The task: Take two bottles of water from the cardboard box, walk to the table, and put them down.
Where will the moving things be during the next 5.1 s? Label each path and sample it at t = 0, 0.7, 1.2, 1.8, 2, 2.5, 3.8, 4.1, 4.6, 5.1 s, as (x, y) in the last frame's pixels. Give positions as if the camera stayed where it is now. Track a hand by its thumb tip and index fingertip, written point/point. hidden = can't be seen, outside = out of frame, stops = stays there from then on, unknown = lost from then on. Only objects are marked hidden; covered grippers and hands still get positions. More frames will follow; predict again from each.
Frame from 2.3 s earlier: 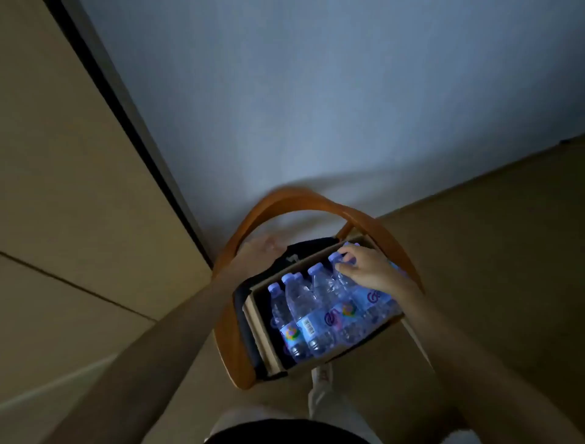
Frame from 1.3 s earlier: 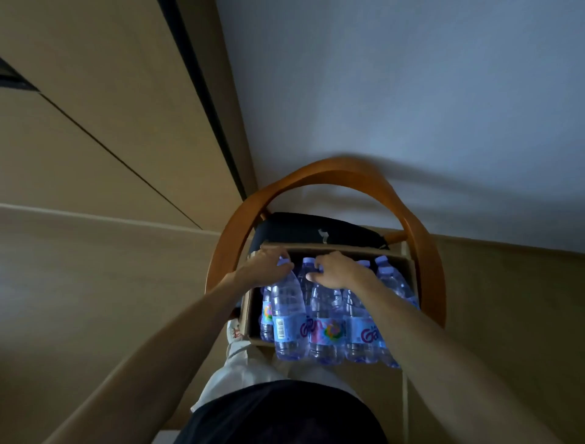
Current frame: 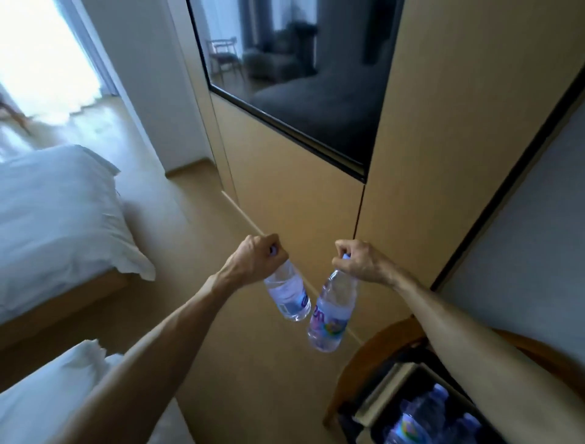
clear water bottle with blue label: (287, 288) (89, 103) (66, 49) (42, 31) (34, 27) (26, 27) (0, 22) stops
clear water bottle with colorful label: (333, 308) (152, 87) (115, 22) (83, 13) (72, 8) (58, 12) (24, 11) (25, 9) (21, 13) (16, 10)
left hand: (277, 253)/(269, 258) (63, 30)/(62, 40) outside outside outside outside outside outside outside outside
right hand: (338, 263)/(351, 262) (137, 42)/(153, 49) outside outside outside outside outside outside outside outside

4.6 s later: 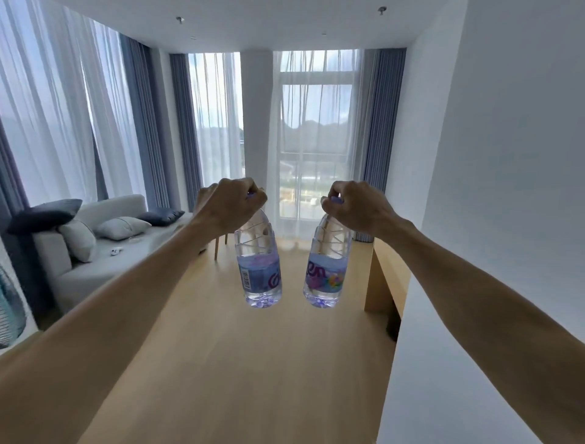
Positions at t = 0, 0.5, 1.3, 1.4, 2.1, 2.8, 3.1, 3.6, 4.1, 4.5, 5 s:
clear water bottle with blue label: (259, 256) (280, 210) (313, 190) (319, 189) (361, 181) (399, 196) (412, 202) (426, 207) (429, 212) (433, 222) (432, 218)
clear water bottle with colorful label: (327, 258) (322, 215) (340, 197) (345, 196) (381, 189) (414, 204) (423, 207) (429, 209) (432, 213) (436, 223) (435, 221)
left hand: (260, 188)/(253, 200) (282, 166)/(278, 175) (316, 164)/(313, 170) (321, 165)/(317, 171) (365, 167)/(362, 170) (408, 190)/(405, 192) (423, 201)/(421, 203) (436, 211)/(435, 212) (432, 217)/(437, 216) (428, 228)/(432, 228) (429, 222)/(434, 223)
right hand: (322, 199)/(332, 204) (318, 174)/(325, 179) (340, 173)/(343, 176) (344, 174)/(348, 177) (384, 174)/(386, 176) (420, 197)/(422, 198) (430, 206)/(432, 206) (436, 213)/(439, 213) (434, 217)/(443, 218) (431, 230)/(435, 232) (434, 226)/(439, 231)

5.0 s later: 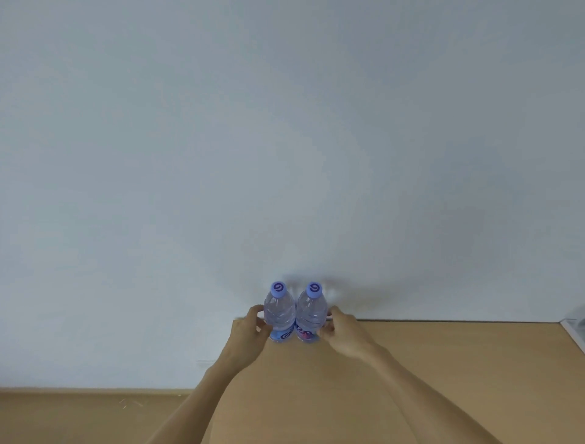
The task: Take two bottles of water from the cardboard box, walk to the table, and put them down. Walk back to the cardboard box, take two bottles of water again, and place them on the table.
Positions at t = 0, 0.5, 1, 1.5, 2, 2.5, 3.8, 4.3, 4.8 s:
clear water bottle with blue label: (280, 314) (287, 341) (287, 341) hidden hidden hidden hidden hidden hidden
clear water bottle with colorful label: (311, 314) (320, 327) (320, 327) hidden hidden hidden hidden hidden hidden
left hand: (269, 323)/(268, 310) (314, 275)/(317, 265) outside unknown
right hand: (319, 326)/(325, 318) (375, 308)/(379, 297) outside unknown

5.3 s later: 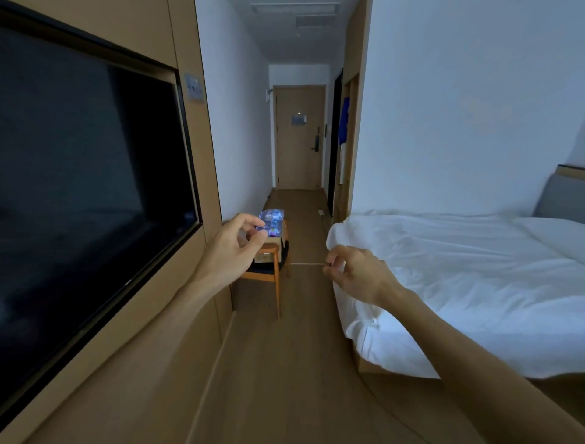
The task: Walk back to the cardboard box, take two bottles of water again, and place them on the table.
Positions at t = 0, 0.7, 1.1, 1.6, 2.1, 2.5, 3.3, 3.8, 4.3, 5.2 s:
clear water bottle with blue label: hidden hidden hidden hidden (274, 217) (274, 217) (274, 217) (275, 218) (279, 218) (281, 201)
left hand: (264, 231)/(265, 225) (293, 180)/(294, 179) (292, 176)/(292, 176) (293, 169)/(294, 168) (293, 171)/(292, 171) (277, 180)/(276, 180) (261, 208)/(260, 210) (262, 215)/(261, 217) (266, 216)/(268, 220) (273, 200)/(275, 202)
right hand: (326, 266)/(327, 263) (322, 202)/(324, 201) (316, 195)/(318, 194) (309, 184)/(311, 183) (307, 179)/(307, 179) (291, 184)/(291, 185) (267, 200)/(268, 201) (265, 210)/(260, 214) (264, 213)/(264, 211) (263, 201)/(262, 199)

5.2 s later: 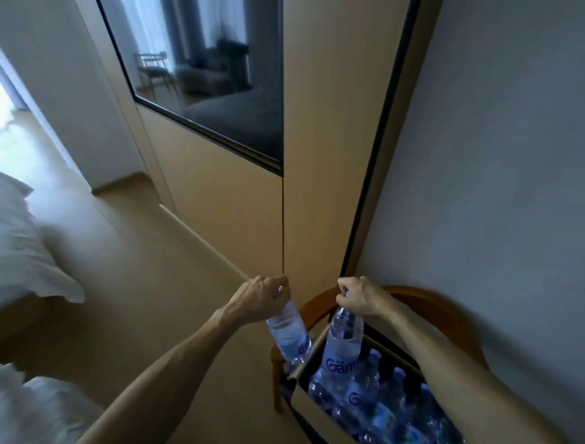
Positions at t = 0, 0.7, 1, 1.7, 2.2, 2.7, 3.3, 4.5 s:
clear water bottle with blue label: (289, 330) (87, 179) (40, 125) outside outside outside outside outside
clear water bottle with blue label: (343, 346) (171, 174) (125, 124) (43, 70) (2, 51) outside outside outside
left hand: (284, 289)/(280, 295) (47, 112)/(54, 140) outside outside outside outside outside outside
right hand: (341, 296)/(353, 296) (170, 127)/(179, 131) (111, 77)/(120, 82) (4, 25)/(12, 26) outside outside outside outside

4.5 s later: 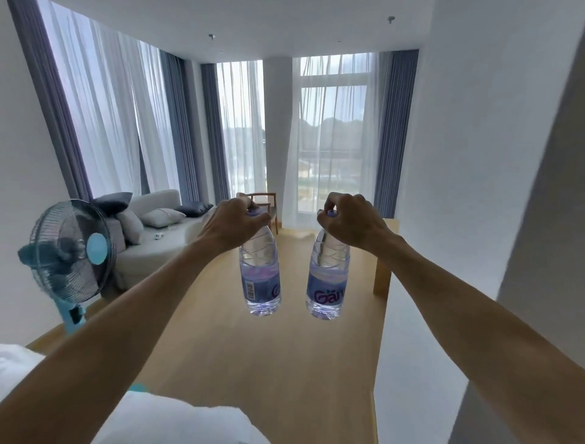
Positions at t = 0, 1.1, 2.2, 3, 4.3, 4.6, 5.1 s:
clear water bottle with blue label: (260, 267) (288, 191) (324, 174) (375, 173) (428, 202) (431, 207) (436, 212)
clear water bottle with blue label: (327, 271) (318, 194) (343, 178) (392, 177) (434, 205) (436, 210) (437, 214)
left hand: (266, 212)/(256, 217) (291, 170)/(289, 172) (327, 162)/(324, 164) (380, 163)/(378, 165) (435, 197)/(436, 197) (439, 203)/(440, 204) (440, 210)/(444, 210)
right hand: (320, 212)/(325, 211) (317, 171)/(321, 173) (347, 164)/(348, 164) (396, 165)/(398, 165) (442, 200)/(444, 201) (443, 205)/(445, 206) (442, 211)/(445, 212)

